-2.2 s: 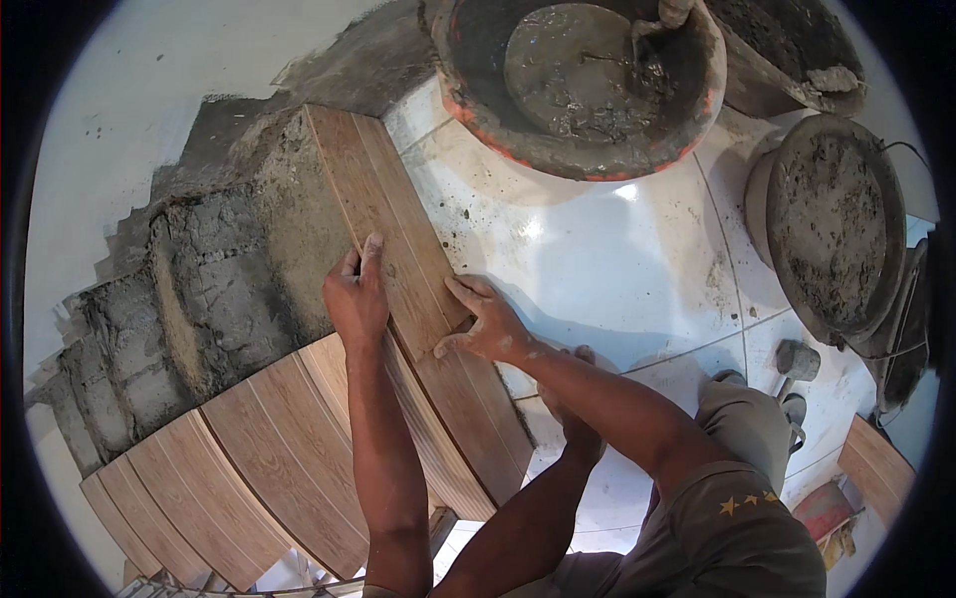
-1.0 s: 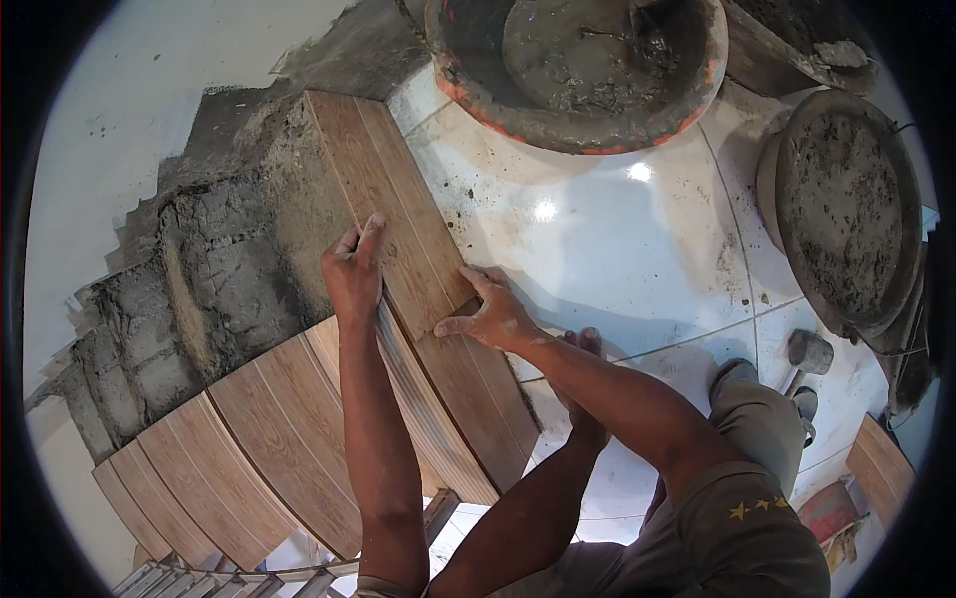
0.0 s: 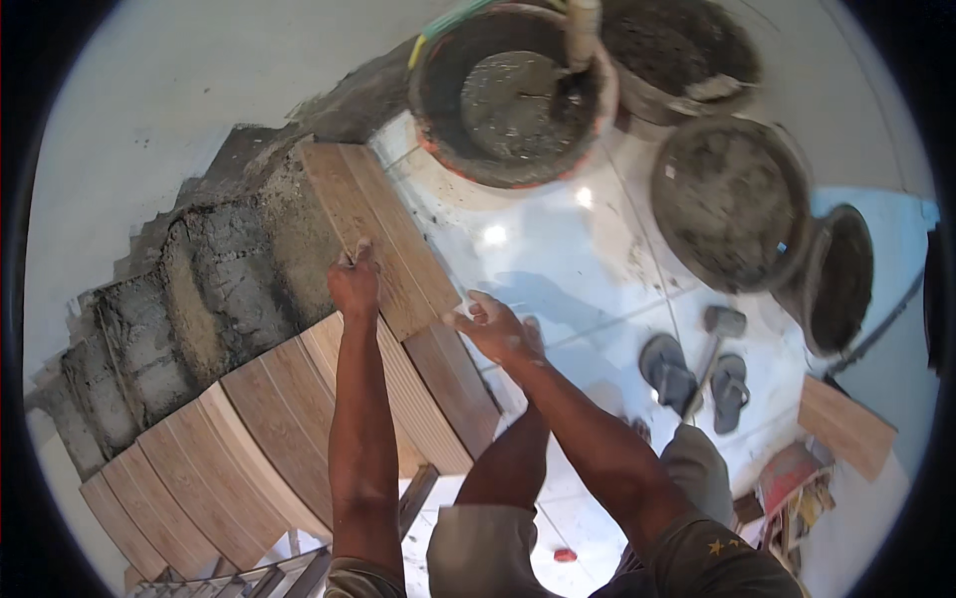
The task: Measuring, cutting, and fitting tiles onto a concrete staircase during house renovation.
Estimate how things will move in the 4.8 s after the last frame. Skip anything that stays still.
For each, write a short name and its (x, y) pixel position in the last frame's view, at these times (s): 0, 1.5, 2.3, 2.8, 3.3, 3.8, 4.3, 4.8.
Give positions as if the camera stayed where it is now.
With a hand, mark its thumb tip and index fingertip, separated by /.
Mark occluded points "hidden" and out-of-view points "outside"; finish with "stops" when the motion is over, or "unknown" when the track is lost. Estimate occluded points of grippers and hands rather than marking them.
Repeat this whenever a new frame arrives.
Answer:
wood-look ceramic tile: (376, 239) outside outside outside outside outside outside outside
left hand: (367, 242)/(363, 253) outside outside outside outside outside outside outside
right hand: (447, 322)/(471, 297) outside outside outside outside outside outside unknown

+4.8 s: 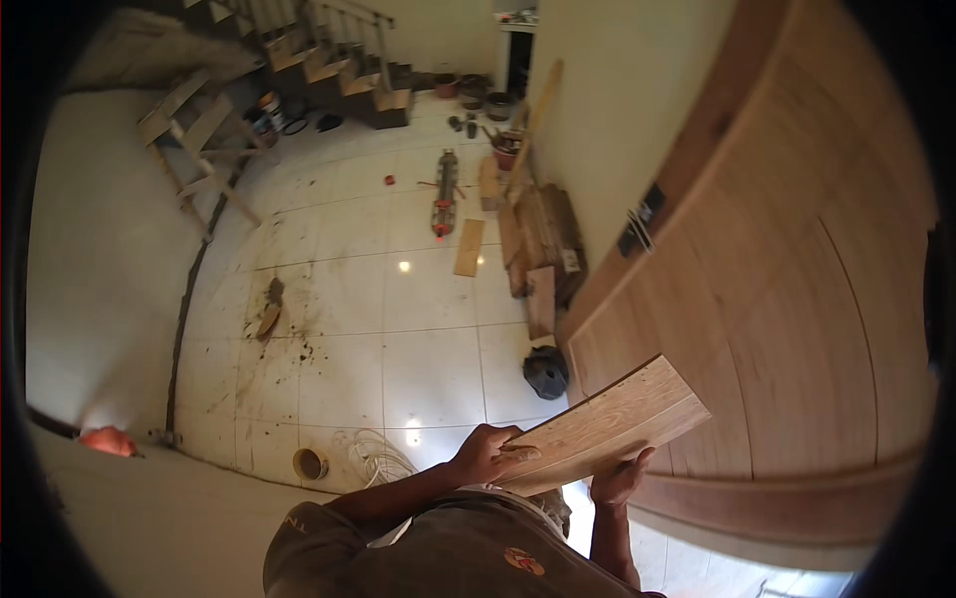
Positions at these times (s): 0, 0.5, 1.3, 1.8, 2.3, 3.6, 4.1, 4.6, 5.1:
wood-look ceramic tile: (600, 428) (486, 267) (382, 121) (394, 172) (412, 194) (414, 167) stops
red tape measure: (388, 179) (388, 179) (388, 179) (388, 179) (388, 179) (389, 123) (411, 105) stops
left hand: (538, 461)/(533, 447) (454, 292)/(441, 303) (361, 132)/(352, 142) (382, 178)/(376, 185) (401, 198)/(398, 201) (393, 118)/(396, 122) (411, 119)/(410, 123) (417, 106)/(418, 111) (409, 109)/(411, 112)
right hand: (658, 457)/(645, 424) (543, 251)/(517, 251) (425, 130)/(436, 134) (416, 170)/(424, 176) (433, 188)/(441, 192) (397, 111)/(399, 116) (447, 84)/(448, 86) (422, 96)/(422, 99) (412, 98)/(414, 100)

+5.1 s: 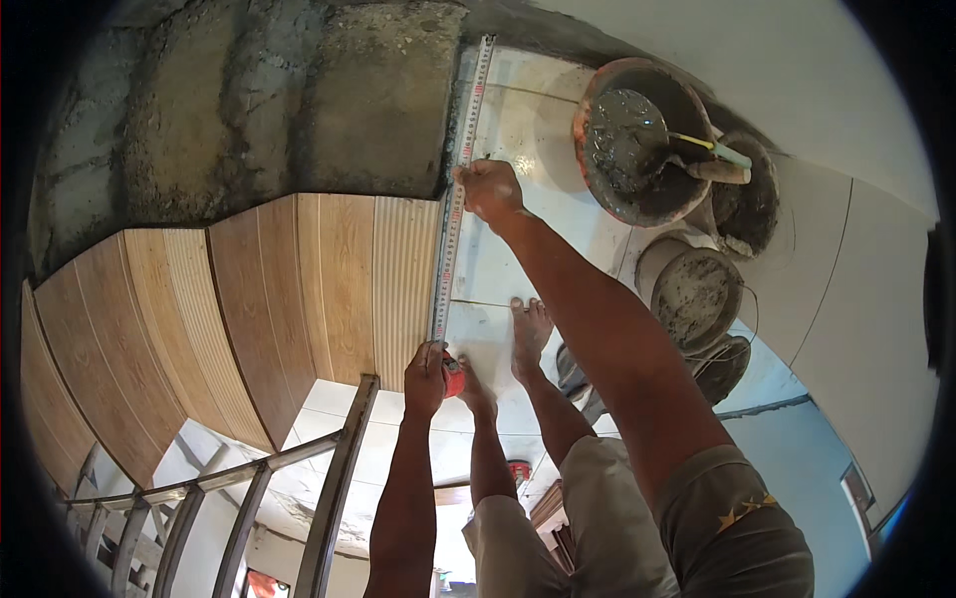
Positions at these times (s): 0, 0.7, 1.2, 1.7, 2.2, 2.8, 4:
red tape measure: (453, 375) (456, 354) stops
left hand: (435, 345)/(444, 349) (432, 323)/(443, 326) stops
right hand: (453, 170)/(460, 193) (453, 140)/(457, 160) (450, 141)/(447, 156) (448, 143)/(446, 154) (448, 142)/(447, 154) (449, 142)/(448, 154) (450, 147)/(448, 162)

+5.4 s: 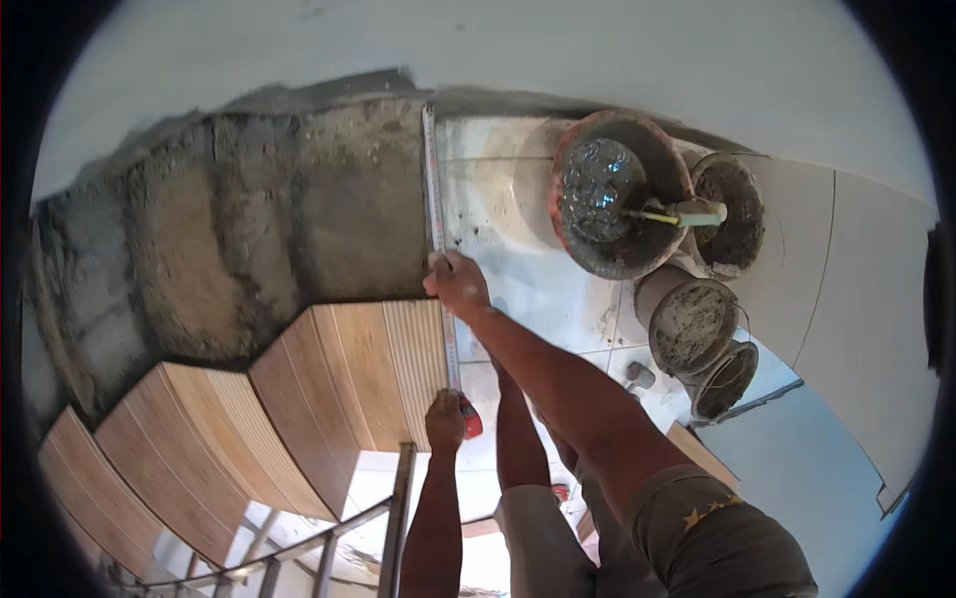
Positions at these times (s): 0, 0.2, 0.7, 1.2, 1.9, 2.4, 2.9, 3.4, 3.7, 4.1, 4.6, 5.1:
red tape measure: (469, 420) (467, 421) (469, 421) (470, 421) (470, 420) (470, 420) (500, 457) (518, 484) (489, 490) (462, 515) (446, 554) (422, 557)
left hand: (451, 392)/(457, 400) (449, 395)/(458, 403) (452, 397)/(461, 405) (455, 396)/(463, 403) (456, 396)/(465, 405) (454, 395)/(463, 405) (479, 424)/(489, 429) (502, 449)/(504, 454) (497, 471)/(496, 475) (474, 502)/(471, 501) (458, 546)/(454, 544) (430, 547)/(428, 549)
right hand: (433, 252)/(434, 273) (432, 259)/(432, 279) (434, 261)/(431, 276) (436, 259)/(433, 275) (438, 257)/(435, 275) (438, 257)/(431, 269) (511, 301)/(495, 316) (604, 395)/(582, 394) (589, 462)/(573, 450) (477, 558)/(471, 554) (484, 564)/(482, 561) (539, 540)/(557, 539)

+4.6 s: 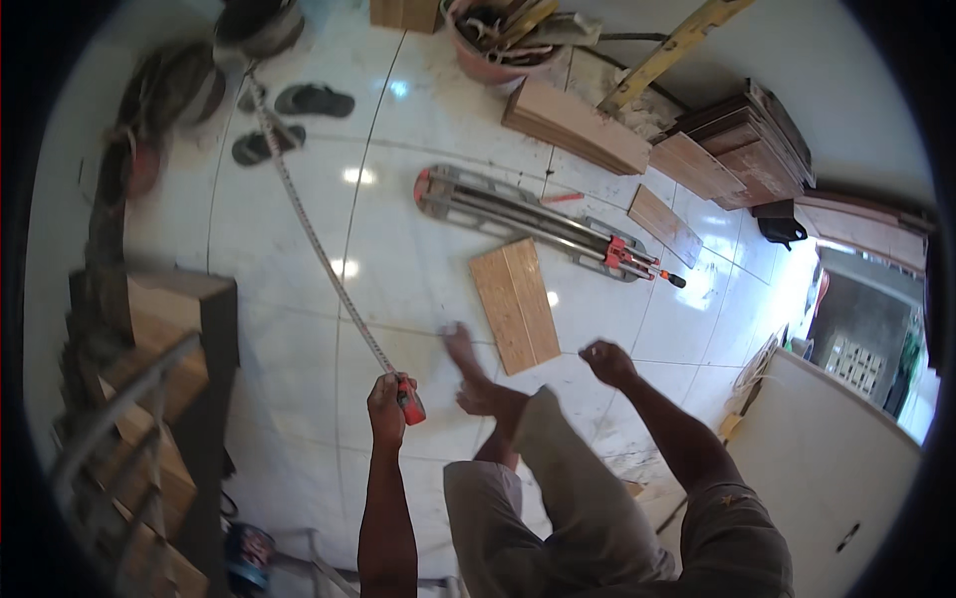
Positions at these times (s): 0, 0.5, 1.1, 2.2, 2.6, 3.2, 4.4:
red tape measure: (409, 402) (519, 439) (529, 410) (530, 395) stops
left hand: (389, 375)/(405, 380) (506, 419)/(518, 422) (524, 389)/(536, 390) (509, 374)/(517, 377) (514, 378)/(525, 389) stops
right hand: (577, 357)/(583, 356) (533, 239)/(523, 203) (482, 235)/(471, 238) (471, 247)/(463, 249) (486, 266)/(478, 271) stops

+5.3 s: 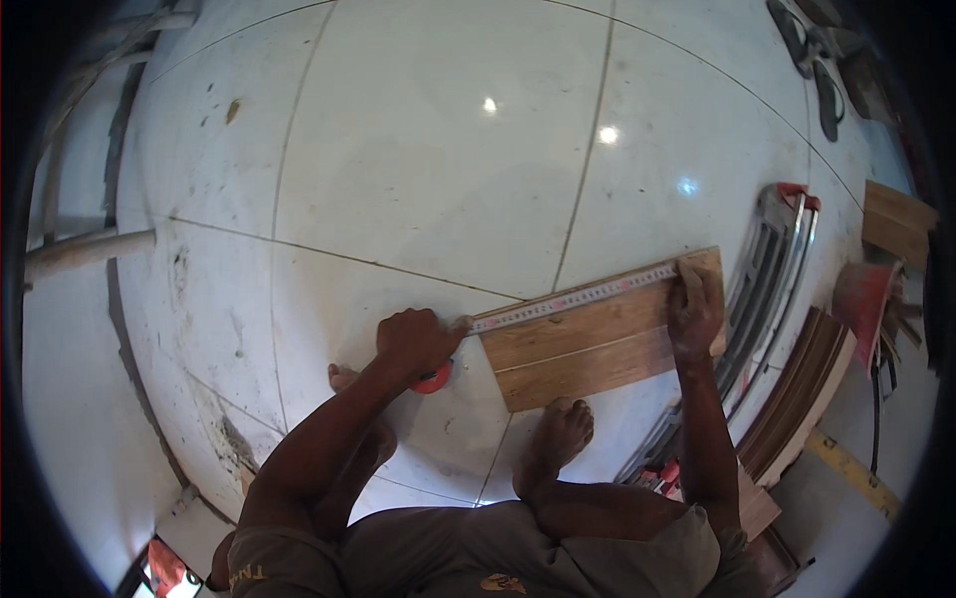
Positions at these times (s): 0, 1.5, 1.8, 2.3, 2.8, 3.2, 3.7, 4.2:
wood-look ceramic tile: (597, 330) (597, 330) (594, 307) (577, 279) (633, 218) (645, 215) (671, 226) (675, 232)
red tape measure: (433, 375) (432, 357) (442, 250) (441, 273) hidden hidden hidden hidden
left hand: (468, 324)/(425, 346) (475, 322)/(445, 315) (473, 259)/(445, 226) (498, 297)/(494, 286) (596, 170)/(578, 177) (613, 159)/(590, 169) stops
right hand: (684, 282)/(683, 262) (633, 348)/(641, 337) (654, 366)/(645, 357) (655, 331)/(636, 324) (697, 353)/(681, 339) (761, 352)/(764, 342) (746, 335)/(750, 327) (748, 338)/(750, 333)

